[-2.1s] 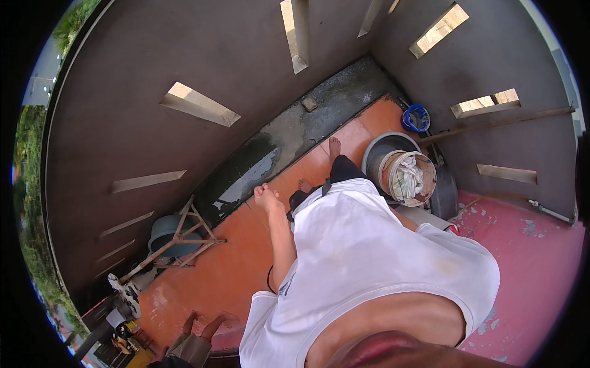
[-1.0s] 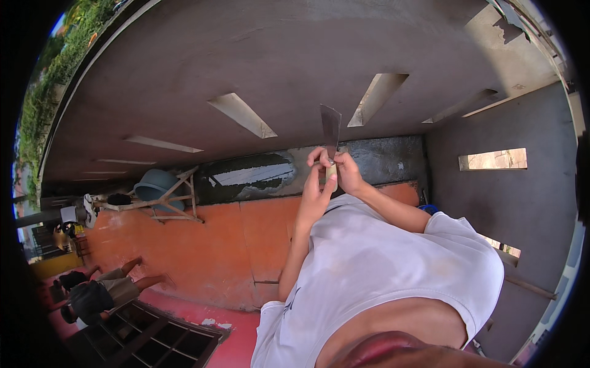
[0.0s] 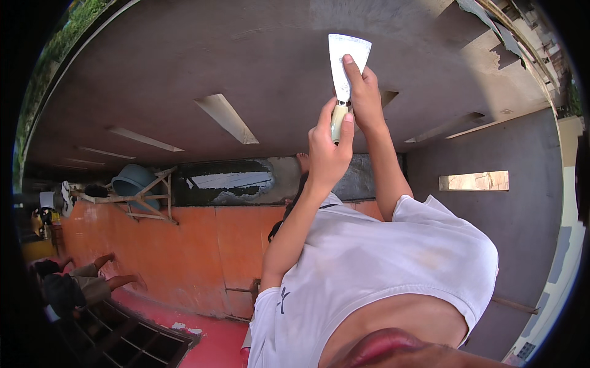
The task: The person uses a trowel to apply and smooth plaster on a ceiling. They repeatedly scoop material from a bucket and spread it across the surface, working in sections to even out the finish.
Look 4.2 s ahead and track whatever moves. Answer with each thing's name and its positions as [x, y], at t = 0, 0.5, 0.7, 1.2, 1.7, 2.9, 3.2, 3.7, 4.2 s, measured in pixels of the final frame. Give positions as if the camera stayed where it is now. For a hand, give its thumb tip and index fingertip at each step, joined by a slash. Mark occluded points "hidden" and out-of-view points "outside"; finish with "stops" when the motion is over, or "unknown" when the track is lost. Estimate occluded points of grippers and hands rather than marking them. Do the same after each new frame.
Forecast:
metal putty knife with cream handle: [344, 88] [342, 80] [343, 79] [342, 78] [351, 77] [351, 82] [339, 80] [348, 83] [341, 81]
right hand: [349, 59]/[336, 75] [345, 51]/[337, 66] [346, 49]/[338, 65] [347, 49]/[334, 63] [357, 49]/[345, 64] [349, 52]/[339, 65] [341, 50]/[330, 66] [350, 54]/[339, 70] [341, 51]/[330, 65]

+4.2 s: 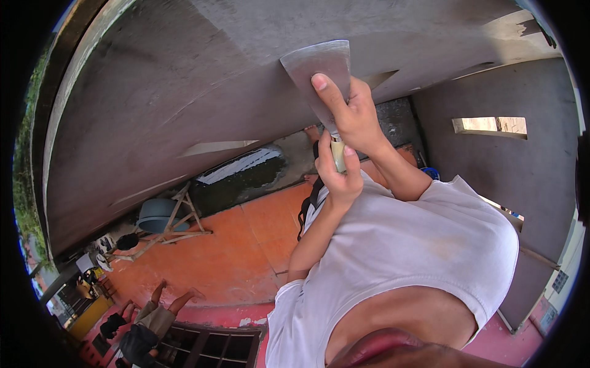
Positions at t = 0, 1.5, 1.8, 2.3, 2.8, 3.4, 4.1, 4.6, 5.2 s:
metal putty knife with cream handle: [327, 106] [283, 118] [318, 108] [325, 106] [317, 108] [322, 110] [315, 108] [292, 100] [289, 106]
left hand: [348, 148]/[329, 126] [299, 160]/[285, 137] [327, 151]/[315, 130] [339, 148]/[327, 128] [328, 150]/[317, 129] [333, 154]/[321, 132] [330, 154]/[318, 134] [309, 149]/[296, 125] [305, 156]/[291, 130]
right hand: [315, 77]/[307, 94] [277, 93]/[283, 120] [317, 82]/[307, 101] [319, 81]/[316, 98] [303, 76]/[298, 95] [317, 81]/[309, 100] [308, 77]/[301, 101] [281, 75]/[280, 97] [280, 74]/[271, 95]

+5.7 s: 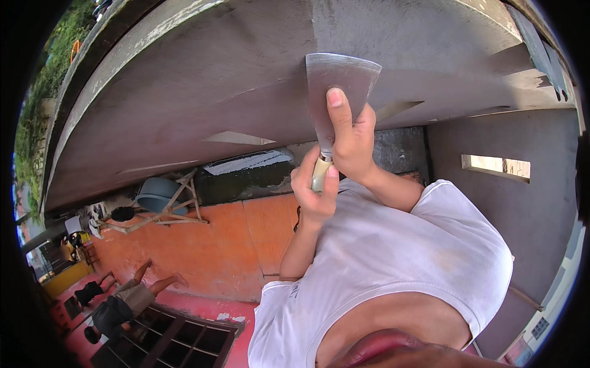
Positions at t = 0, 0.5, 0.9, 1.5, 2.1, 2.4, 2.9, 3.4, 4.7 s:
metal putty knife with cream handle: [331, 120] [335, 126] [336, 125] [334, 118] [339, 115] [338, 114] [342, 102] [345, 115] [335, 107]
left hand: [333, 169]/[323, 143] [335, 170]/[327, 147] [333, 167]/[331, 146] [333, 163]/[330, 141] [336, 168]/[333, 143] [333, 167]/[330, 141] [330, 164]/[329, 137] [336, 169]/[337, 143] [328, 168]/[331, 138]
right hand: [337, 90]/[321, 106] [332, 104]/[322, 121] [329, 110]/[326, 111] [329, 95]/[326, 103] [331, 94]/[327, 100] [331, 87]/[326, 95] [331, 81]/[326, 90] [337, 86]/[333, 93] [325, 77]/[324, 85]

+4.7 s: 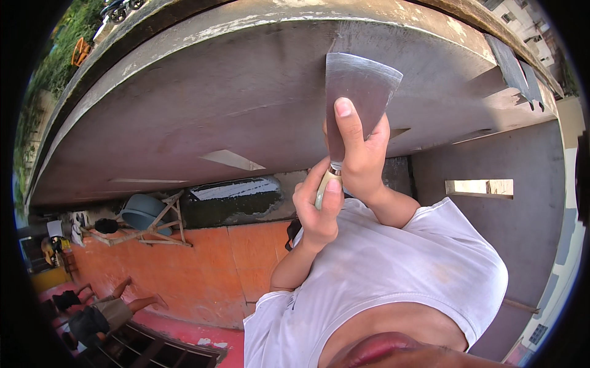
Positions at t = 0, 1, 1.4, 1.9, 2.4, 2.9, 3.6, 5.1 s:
metal putty knife with cream handle: [345, 128] [348, 128] [349, 128] [358, 103] [343, 126] [342, 138] stops
right hand: [344, 100]/[340, 108] [344, 101]/[341, 114] [343, 97]/[341, 112] [355, 78]/[348, 96] [342, 98]/[336, 110] [336, 121]/[332, 127] [338, 117]/[332, 119] [341, 110]/[338, 120]

